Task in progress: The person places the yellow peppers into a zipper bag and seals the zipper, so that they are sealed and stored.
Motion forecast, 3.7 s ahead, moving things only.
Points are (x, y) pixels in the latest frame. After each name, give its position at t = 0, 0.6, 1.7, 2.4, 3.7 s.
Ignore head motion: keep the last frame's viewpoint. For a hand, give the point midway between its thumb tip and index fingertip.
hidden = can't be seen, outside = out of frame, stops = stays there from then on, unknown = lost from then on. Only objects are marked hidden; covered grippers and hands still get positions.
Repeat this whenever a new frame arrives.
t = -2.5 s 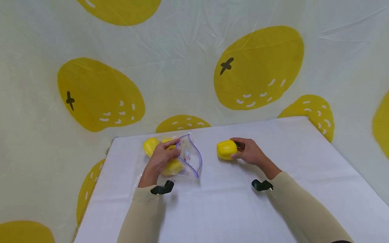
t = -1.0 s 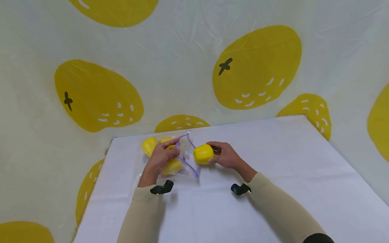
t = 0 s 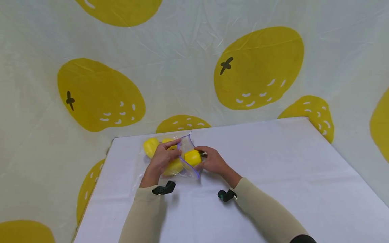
yellow bell pepper: (192, 158) (187, 160) (179, 164) (173, 171) (173, 171)
clear zipper bag with purple seal: (173, 159) (172, 159) (171, 159) (169, 161) (166, 163)
left hand: (184, 146) (184, 146) (181, 145) (182, 147) (194, 150)
right hand: (198, 158) (193, 158) (192, 161) (188, 164) (204, 141)

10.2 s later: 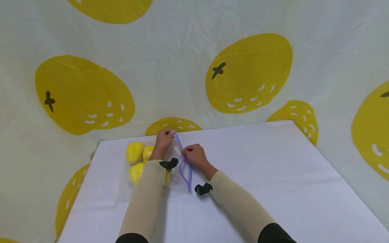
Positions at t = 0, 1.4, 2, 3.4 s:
right hand: (185, 152) (187, 156) (187, 158) (189, 164)

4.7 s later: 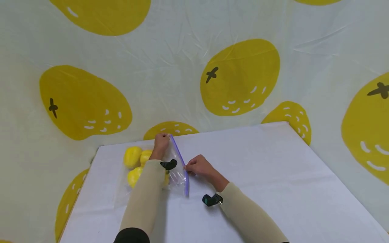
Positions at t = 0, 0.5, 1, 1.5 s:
right hand: (188, 170) (190, 173) (190, 176) (191, 178)

